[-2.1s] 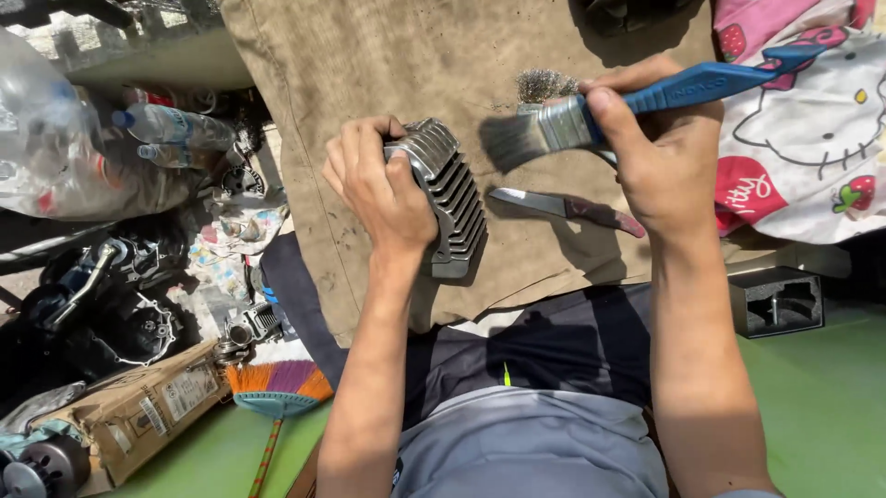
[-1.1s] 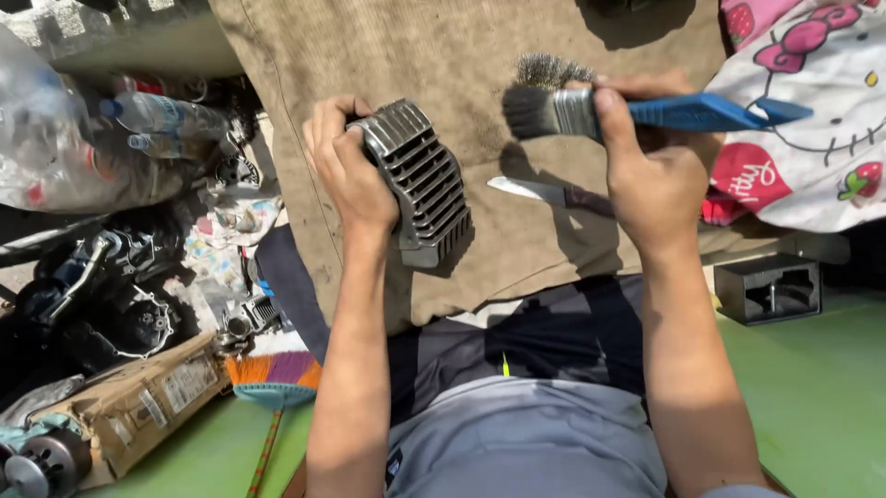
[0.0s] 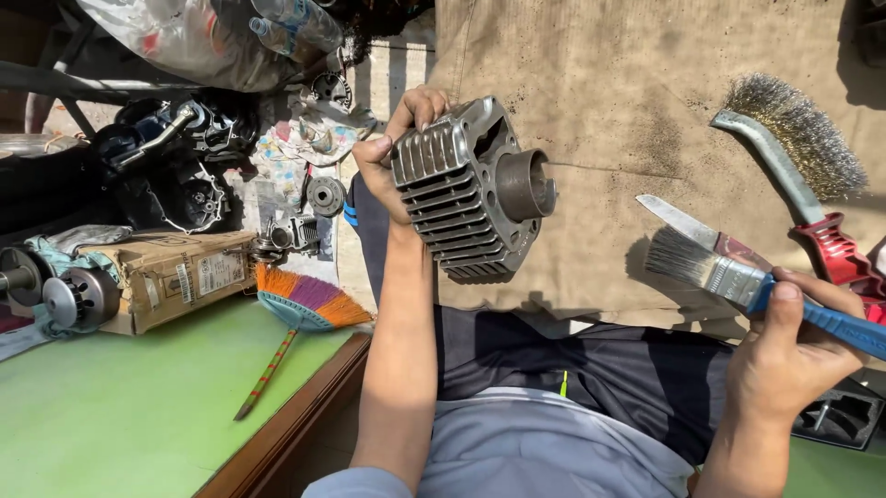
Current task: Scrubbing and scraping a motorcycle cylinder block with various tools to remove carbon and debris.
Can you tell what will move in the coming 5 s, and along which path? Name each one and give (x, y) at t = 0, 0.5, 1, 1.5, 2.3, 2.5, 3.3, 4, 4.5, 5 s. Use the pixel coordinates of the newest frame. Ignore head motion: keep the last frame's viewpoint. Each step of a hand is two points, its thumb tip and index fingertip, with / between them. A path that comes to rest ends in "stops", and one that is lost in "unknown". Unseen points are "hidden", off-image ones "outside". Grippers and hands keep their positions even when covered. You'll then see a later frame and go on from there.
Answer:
finned metal cylinder block: (468, 188) (492, 185) (516, 182) (526, 207) (496, 206) (488, 206) (500, 222) (497, 224) (498, 217) (500, 216)
blue-handled paintbrush: (768, 292) (773, 307) (782, 309) (776, 310) (796, 308) (793, 304) (769, 279) (671, 10) stops
left hand: (385, 138)/(422, 131) (417, 136)/(451, 123) (445, 142)/(466, 129) (458, 224)/(452, 209) (417, 233)/(426, 209) (410, 237)/(415, 207) (427, 244)/(422, 211) (427, 243)/(420, 210) (426, 232)/(421, 198) (456, 240)/(416, 199)
right hand: (785, 285)/(800, 284) (796, 299)/(808, 294) (796, 303)/(808, 297) (789, 307)/(791, 297) (801, 310)/(804, 301) (798, 305)/(804, 295) (778, 282)/(788, 274) (814, 14)/(813, 60) (757, 312)/(802, 290) (759, 299)/(806, 267)

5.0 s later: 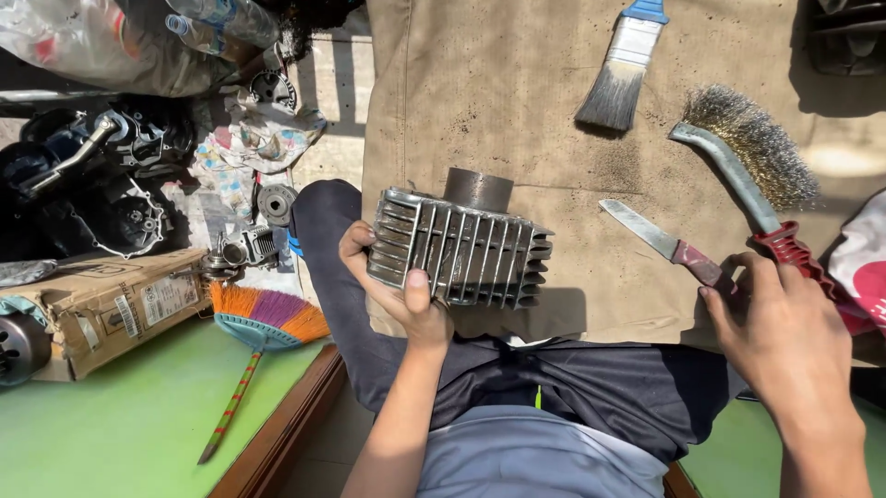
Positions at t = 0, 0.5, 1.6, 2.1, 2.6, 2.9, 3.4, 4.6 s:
finned metal cylinder block: (461, 245) (458, 245) (450, 242) (462, 237) (440, 230) (459, 233) (492, 225) (519, 218)
knife with dark red handle: (678, 250) (661, 267) (477, 205) (482, 211) (486, 217) (489, 220) (676, 220) (677, 225)
left hand: (417, 278)/(370, 230) (412, 274)/(374, 231) (428, 266)/(391, 234) (426, 261)/(388, 222) (428, 251)/(391, 218) (426, 250)/(391, 218) (461, 216)/(440, 170) (497, 206)/(491, 158)
right hand: (716, 295)/(757, 262) (722, 308)/(725, 269) (593, 223)/(596, 186) unknown

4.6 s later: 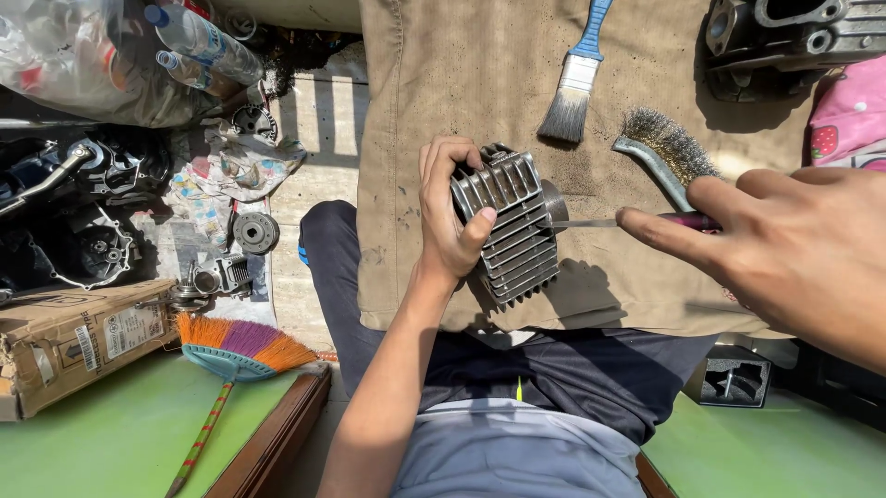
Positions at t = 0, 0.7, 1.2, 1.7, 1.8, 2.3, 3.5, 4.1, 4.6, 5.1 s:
finned metal cylinder block: (509, 224) (482, 241) (509, 242) (540, 217) (541, 222) (528, 231) (529, 236) (524, 230) (516, 228) (495, 248)
knife with dark red handle: (651, 221) (622, 253) (629, 243) (657, 194) (654, 189) (681, 265) (485, 301) (514, 292) (502, 251) hidden
left hand: (492, 213)/(480, 171) (439, 252)/(412, 219) (474, 262)/(436, 242) (508, 269)/(457, 212) (515, 281)/(451, 197) (520, 289)/(462, 216) (495, 269)/(461, 227) (498, 266)/(462, 220) (497, 266)/(456, 219) (513, 270)/(465, 214)
right hand: (733, 232)/(640, 202) (583, 290)/(628, 249) (544, 285)/(608, 251) (577, 255)/(631, 203) (580, 255)/(621, 193) (681, 288)/(709, 243) (476, 342)/(458, 323) (538, 319)/(512, 253) (571, 316)/(571, 312) (550, 249)/(555, 247)

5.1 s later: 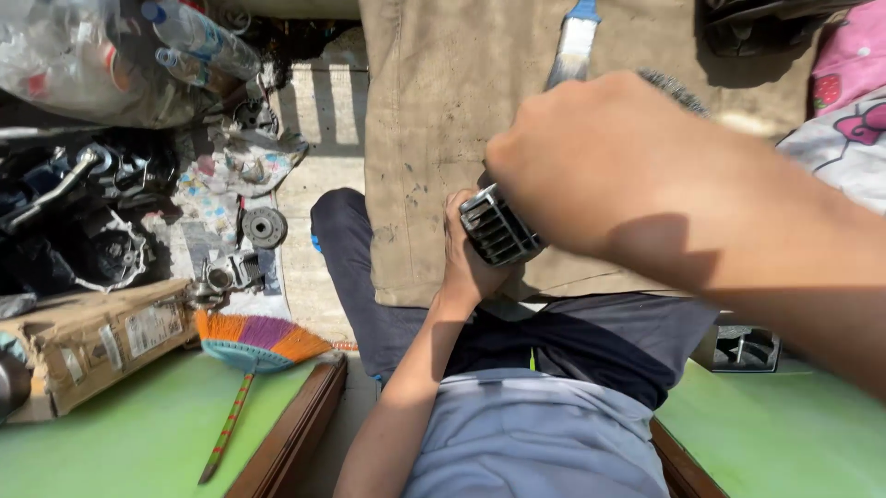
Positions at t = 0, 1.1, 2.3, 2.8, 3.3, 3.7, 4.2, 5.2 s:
finned metal cylinder block: (504, 224) (519, 207) (518, 211) (520, 209) (521, 208) (510, 208) (516, 209) (525, 212)
knife with dark red handle: hidden (563, 216) (561, 220) (550, 237) (539, 254) (532, 197) (577, 195) (539, 239)
left hand: (523, 244)/(472, 193) (523, 256)/(463, 200) (506, 256)/(460, 203) (530, 214)/(502, 232) (505, 254)/(462, 205) (511, 256)/(465, 202) (526, 261)/(462, 201) (511, 252)/(464, 206)
right hand: (554, 202)/(559, 202) (620, 245)/(608, 231) (593, 267)/(567, 204) (506, 255)/(520, 221) (554, 275)/(550, 222) (602, 241)/(572, 216) (661, 234)/(621, 215) (568, 284)/(552, 250)

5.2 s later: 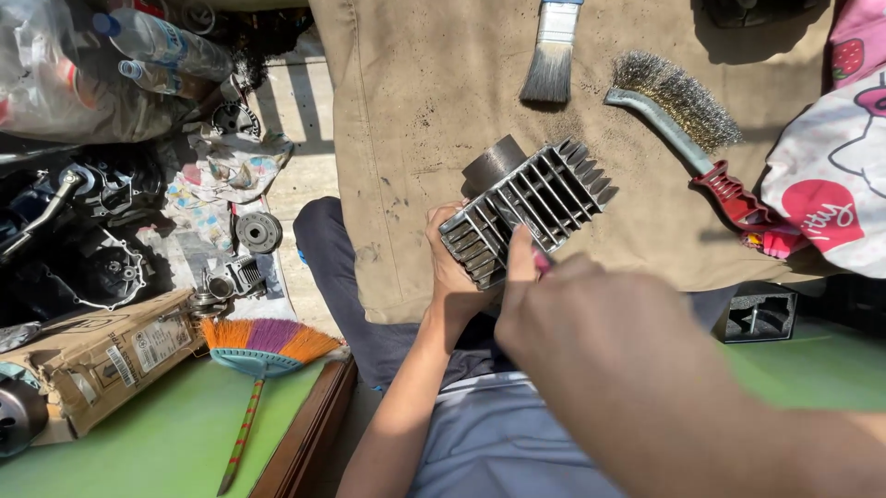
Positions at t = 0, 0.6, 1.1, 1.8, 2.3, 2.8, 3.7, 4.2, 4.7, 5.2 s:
knife with dark red handle: (537, 257) (567, 267) (554, 225) (563, 229) (571, 264) (550, 246) (575, 288) (550, 221) (559, 264) (560, 220)
right hand: (570, 309)/(551, 269) (600, 302)/(567, 224) (608, 285)/(568, 244) (631, 272)/(594, 212) (593, 297)/(555, 222) (601, 297)/(564, 230) (589, 329)/(553, 260) (613, 262)/(567, 207) (577, 299)/(556, 211) (608, 253)/(567, 197)

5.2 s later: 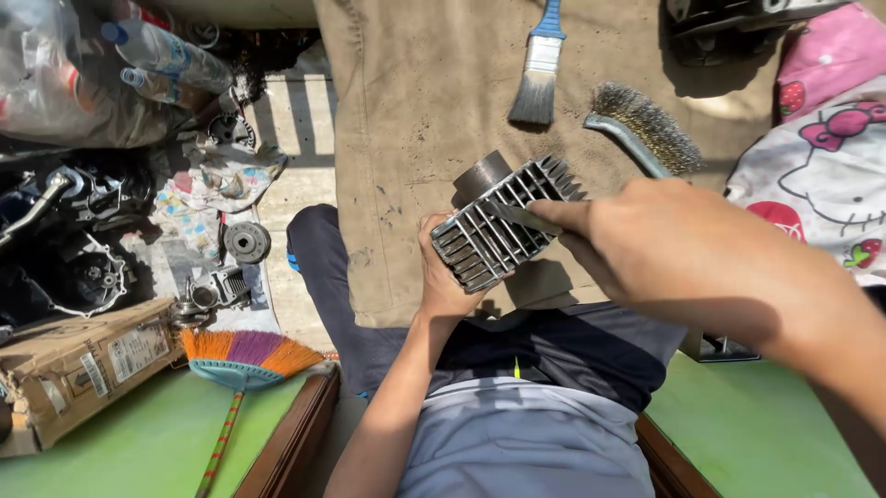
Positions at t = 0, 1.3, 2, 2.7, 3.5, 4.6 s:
finned metal cylinder block: (504, 221) (506, 222) (509, 223) (478, 224) (488, 215) (507, 221)
knife with dark red handle: (540, 223) (533, 251) (525, 248) hidden hidden (605, 212)
right hand: (581, 252)/(547, 204) (555, 282)/(518, 212) (554, 276)/(522, 221) (542, 239)/(551, 241) (555, 243)/(565, 245) (651, 229)/(605, 194)

